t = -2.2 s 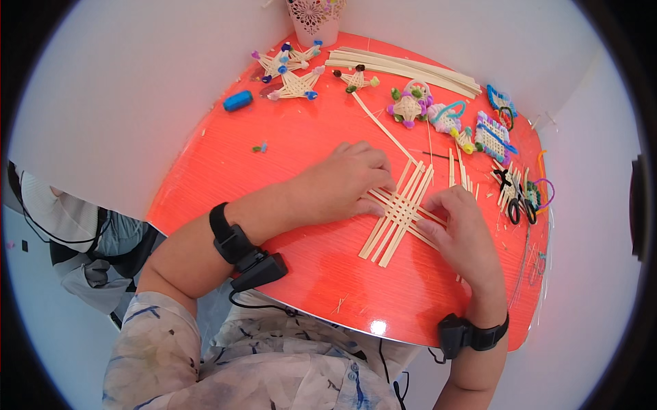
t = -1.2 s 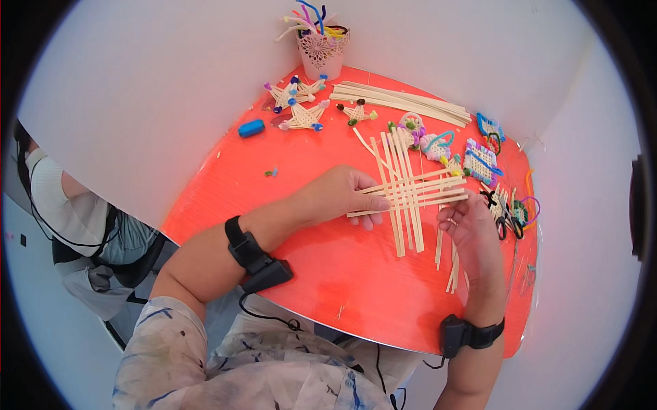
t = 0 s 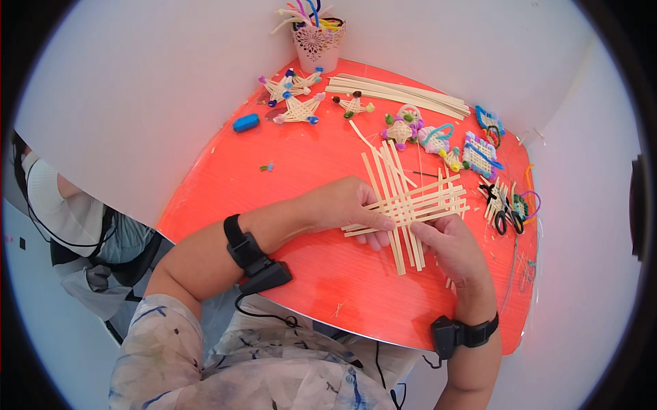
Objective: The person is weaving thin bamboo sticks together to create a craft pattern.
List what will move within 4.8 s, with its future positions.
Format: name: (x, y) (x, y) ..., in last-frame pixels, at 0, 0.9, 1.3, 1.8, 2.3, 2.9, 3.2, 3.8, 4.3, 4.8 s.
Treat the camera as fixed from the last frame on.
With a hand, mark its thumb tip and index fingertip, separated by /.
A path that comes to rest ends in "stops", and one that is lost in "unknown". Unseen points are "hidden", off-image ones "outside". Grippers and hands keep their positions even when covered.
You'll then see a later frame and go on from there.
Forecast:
woven bamboo stick lattice: (402, 208) (402, 209) (403, 205) (404, 203) (396, 189) (394, 183) (395, 185) (390, 183) (388, 178) (394, 187)
flat bamboo stick: (453, 255) (453, 255) (453, 255) (453, 255) (453, 255) (456, 243) (457, 237) (458, 227) (462, 198) (445, 197)
thin bamboo stick: (439, 195) (439, 195) (439, 195) (439, 195) (439, 195) (442, 220) (444, 223) stops
left hand: (393, 223)/(387, 230) (393, 224)/(388, 231) (390, 217)/(384, 225) (393, 212)/(390, 224) (386, 193)/(383, 206) (383, 182)/(385, 193) (387, 187)/(387, 192) (384, 194)/(388, 186) (384, 184)/(387, 177) (389, 197)/(392, 187)
right hand: (413, 221)/(403, 222) (413, 223)/(402, 214) (411, 223)/(404, 217) (412, 221)/(407, 226) (432, 210)/(426, 215) (446, 227)/(452, 230) (452, 230)/(458, 233) (463, 224)/(462, 213) (461, 199)/(458, 202) (442, 202)/(439, 200)

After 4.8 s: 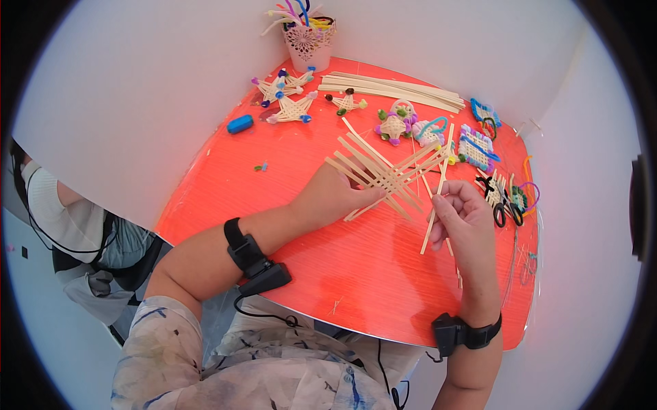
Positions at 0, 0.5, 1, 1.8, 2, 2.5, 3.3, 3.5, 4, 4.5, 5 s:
woven bamboo stick lattice: (388, 182) (395, 190) (398, 191) (397, 204) (397, 203) (396, 200) (397, 203) stops
flat bamboo stick: (439, 190) (447, 188) (450, 187) (453, 187) (450, 189) (449, 190) (450, 192) (450, 192) (447, 191) (448, 187) (427, 199)
left hand: (383, 193)/(386, 182) (389, 202)/(390, 191) (391, 203)/(395, 190) (392, 211)/(397, 203) (391, 211)/(396, 201) (392, 213)/(396, 195) (390, 216)/(393, 200) (390, 216)/(393, 200) (390, 216)/(395, 199) (391, 213)/(396, 202) (391, 218)/(396, 205)
right hand: (437, 195)/(435, 194) (442, 193)/(440, 189) (445, 191)/(444, 192) (450, 197)/(448, 195) (450, 196)/(447, 194) (446, 196)/(443, 205) (449, 196)/(445, 202) (450, 196)/(445, 201) (447, 197)/(443, 203) (448, 200)/(445, 198) (440, 212)/(438, 211)

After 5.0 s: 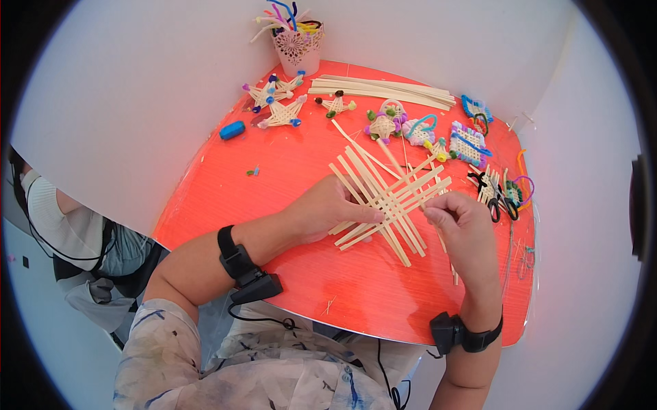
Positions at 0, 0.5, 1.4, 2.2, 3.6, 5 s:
woven bamboo stick lattice: (388, 205) (388, 198) (388, 216) (374, 220) (376, 223) (376, 225)
flat bamboo stick: (417, 197) (418, 193) (407, 209) (395, 214) (392, 217) (389, 217)
left hand: (382, 217)/(387, 204) (382, 205)/(385, 204) (359, 184)/(351, 195) (349, 224)/(373, 194) (354, 226)/(372, 207) (353, 227)/(370, 203)
right hand: (431, 210)/(430, 208) (424, 202)/(423, 207) (418, 214)/(420, 219) (411, 225)/(416, 222) (405, 221)/(410, 219) (387, 251)/(405, 224)

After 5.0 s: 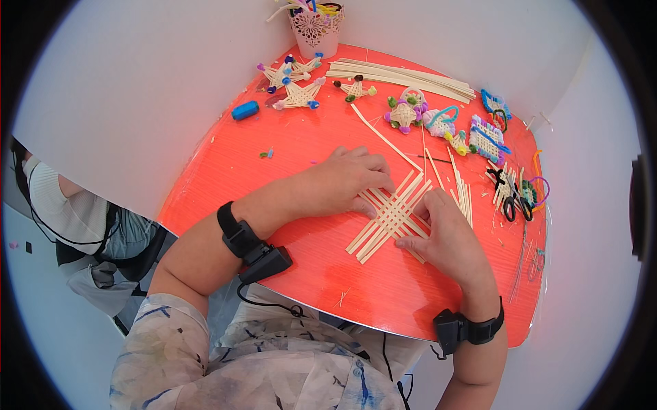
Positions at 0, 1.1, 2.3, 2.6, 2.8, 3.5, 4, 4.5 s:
woven bamboo stick lattice: (393, 215) (393, 216) (393, 217) (392, 218) (393, 218) (393, 214) (419, 187) (414, 188)
left hand: (369, 216)/(388, 193) (370, 218)/(386, 197) (369, 218)/(389, 198) (370, 219)/(389, 199) (370, 219)/(388, 200) (371, 220)/(381, 190) (395, 171)/(390, 129) (395, 194)/(395, 192)
right hand: (403, 243)/(422, 216) (402, 246)/(421, 220) (400, 246)/(421, 220) (400, 247)/(421, 220) (401, 248)/(420, 219) (407, 225)/(425, 212) (437, 187)/(434, 198) (434, 185)/(430, 195)

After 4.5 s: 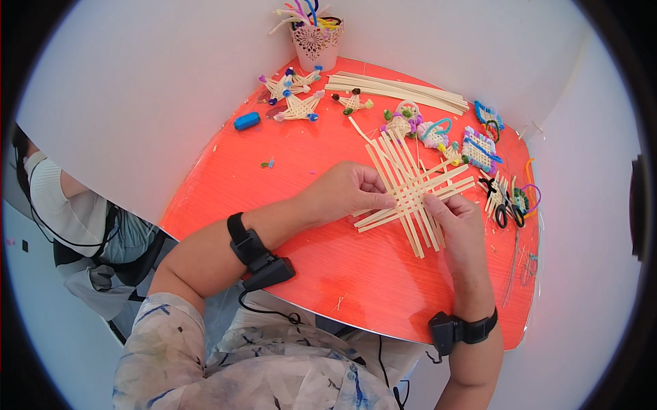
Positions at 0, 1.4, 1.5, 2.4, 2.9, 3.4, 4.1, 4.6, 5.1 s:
left hand: (390, 203)/(390, 201) (394, 197)/(395, 211) (394, 196)/(395, 210) (396, 205)/(397, 215) (396, 212)/(396, 220) stops
right hand: (427, 194)/(424, 204) (429, 212)/(424, 178) (430, 212)/(424, 178) (433, 200)/(427, 178) stops

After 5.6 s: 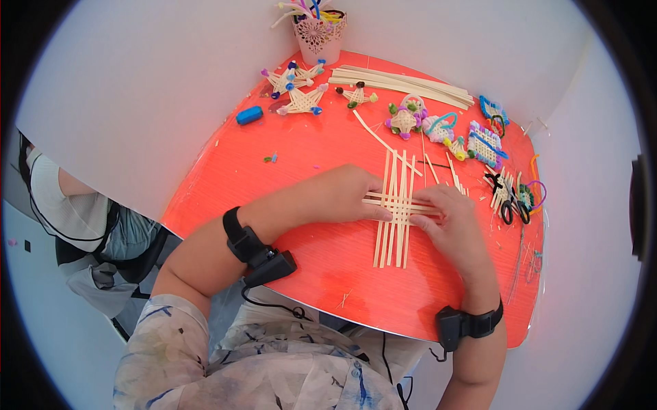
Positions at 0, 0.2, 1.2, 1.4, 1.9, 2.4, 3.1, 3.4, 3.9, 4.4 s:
left hand: (387, 219)/(371, 210) (378, 215)/(372, 186) (374, 219)/(373, 198) (374, 219)/(372, 198) unknown

